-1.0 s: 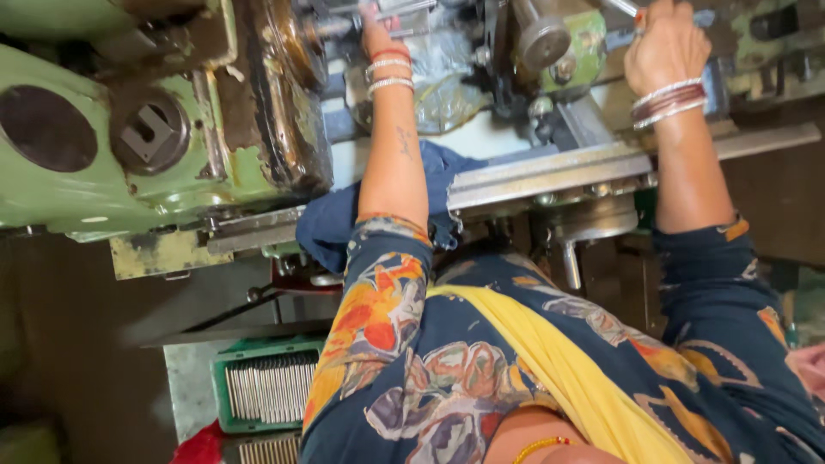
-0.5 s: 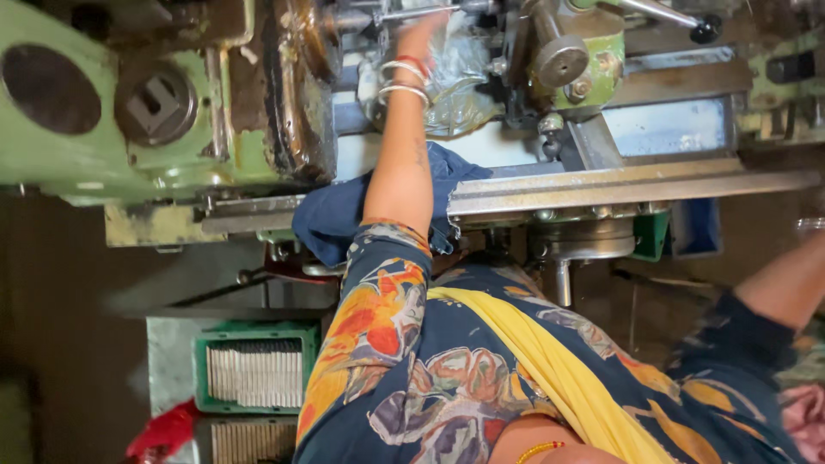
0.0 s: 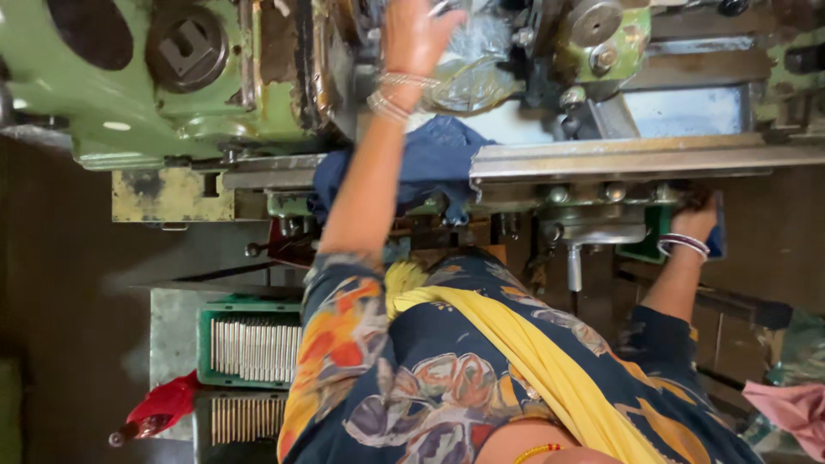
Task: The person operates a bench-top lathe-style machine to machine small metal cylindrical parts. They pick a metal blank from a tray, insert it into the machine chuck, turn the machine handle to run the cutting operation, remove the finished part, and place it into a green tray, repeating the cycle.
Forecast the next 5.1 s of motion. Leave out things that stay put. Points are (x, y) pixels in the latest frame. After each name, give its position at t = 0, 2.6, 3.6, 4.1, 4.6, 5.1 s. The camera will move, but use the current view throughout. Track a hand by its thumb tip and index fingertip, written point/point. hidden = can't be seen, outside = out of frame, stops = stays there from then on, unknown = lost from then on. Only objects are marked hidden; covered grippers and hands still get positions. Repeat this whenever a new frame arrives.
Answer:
ring-shaped steel driving dog: hidden (465, 188) (460, 190) (449, 198) (382, 226) (351, 241)
right hand: (685, 192)/(687, 196) (478, 193)/(481, 200) (476, 190)/(480, 197) (464, 198)/(468, 205) (400, 228)/(403, 236) (383, 228)/(384, 233)

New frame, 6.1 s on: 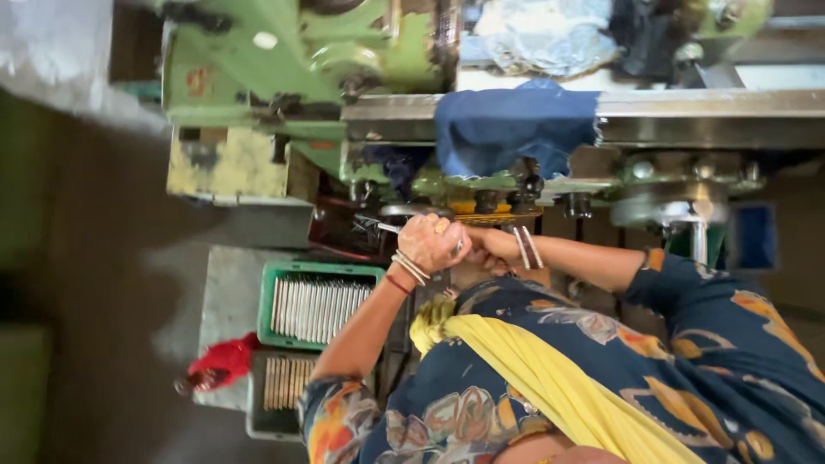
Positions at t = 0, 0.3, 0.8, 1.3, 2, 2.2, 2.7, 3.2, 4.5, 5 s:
slim steel rod: (397, 229) (411, 206) outside outside outside outside outside outside outside outside
ring-shaped steel driving dog: (458, 242) (456, 212) outside outside outside outside outside outside outside outside
left hand: (466, 237)/(450, 241) (475, 193)/(452, 203) outside outside outside outside outside outside outside outside
right hand: (464, 226)/(482, 250) (494, 226)/(500, 235) outside outside outside outside outside outside outside outside

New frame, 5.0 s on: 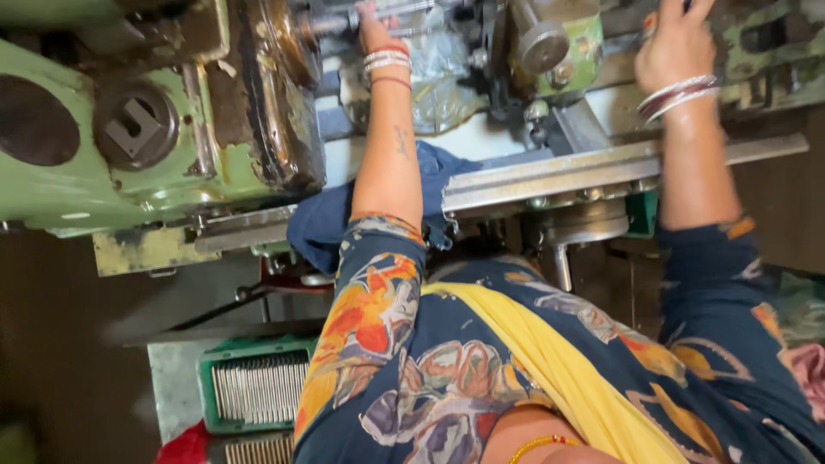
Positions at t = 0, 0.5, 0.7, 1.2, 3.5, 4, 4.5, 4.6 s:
ring-shaped steel driving dog: hidden hidden hidden hidden (415, 210) (392, 214) (404, 219) (398, 221)
left hand: outside outside/(413, 9) (452, 13)/(436, 5) (171, 235)/(166, 220) (265, 437)/(265, 445) (340, 400)/(340, 397) (348, 412)/(351, 413) (347, 406)/(350, 408)

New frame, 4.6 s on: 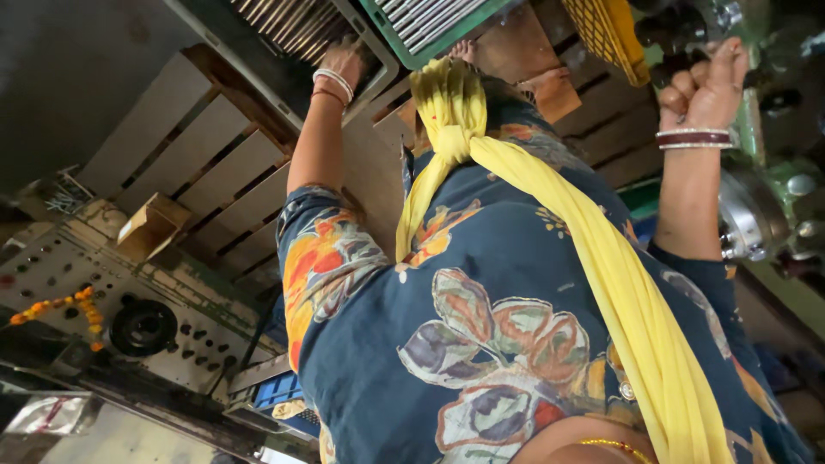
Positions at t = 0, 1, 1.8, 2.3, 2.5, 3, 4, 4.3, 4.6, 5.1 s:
ring-shaped steel driving dog: (726, 15) outside outside (623, 28) (626, 49) outside outside outside outside outside
left hand: (361, 53)/(357, 57) outside outside (683, 34)/(655, 29) (675, 74)/(664, 58) outside outside outside outside outside
right hand: (737, 42)/(718, 53) outside/(649, 7) outside (633, 36)/(606, 61) (637, 29)/(609, 62) outside outside outside outside outside

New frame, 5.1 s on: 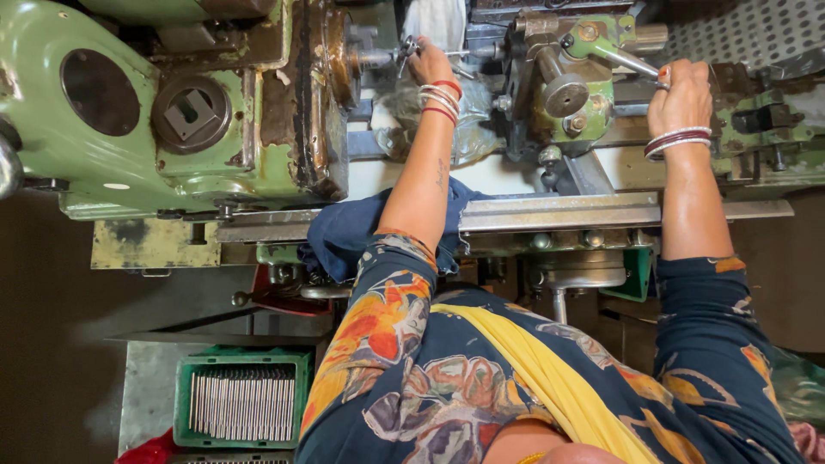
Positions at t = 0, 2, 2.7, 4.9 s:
tailstock lever with black knob: (628, 59) (646, 64) (646, 64) hidden
left hand: (410, 20)/(419, 39) (476, 54)/(455, 52) (205, 243)/(194, 239) (259, 457)/(258, 457)

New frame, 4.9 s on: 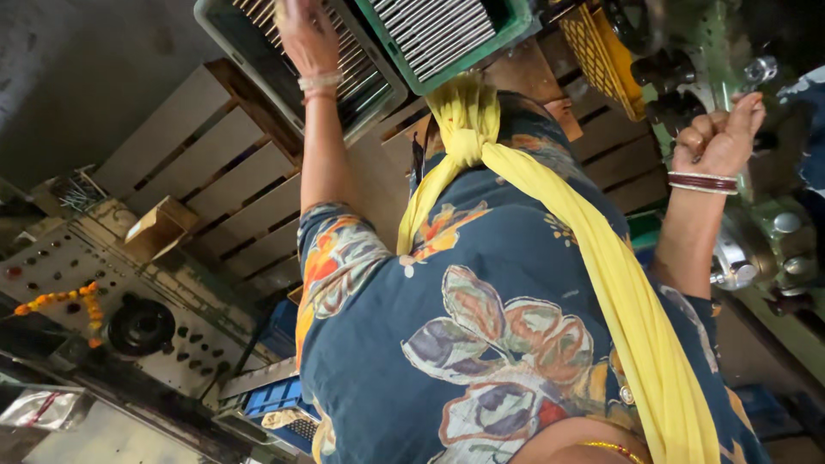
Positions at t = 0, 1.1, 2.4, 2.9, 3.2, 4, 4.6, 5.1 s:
slim steel rod: hidden hidden outside (665, 22) outside outside outside outside
ring-shaped steel driving dog: (761, 70) (686, 20) (653, 21) (665, 26) outside outside outside outside
left hand: (331, 24)/(330, 22) outside (710, 22)/(677, 19) (706, 34)/(672, 10) outside outside outside outside
right hand: (762, 97)/(739, 102) (696, 45)/(679, 56) (666, 17)/(636, 68) (683, 52)/(656, 64) (703, 99)/(679, 102) outside outside outside

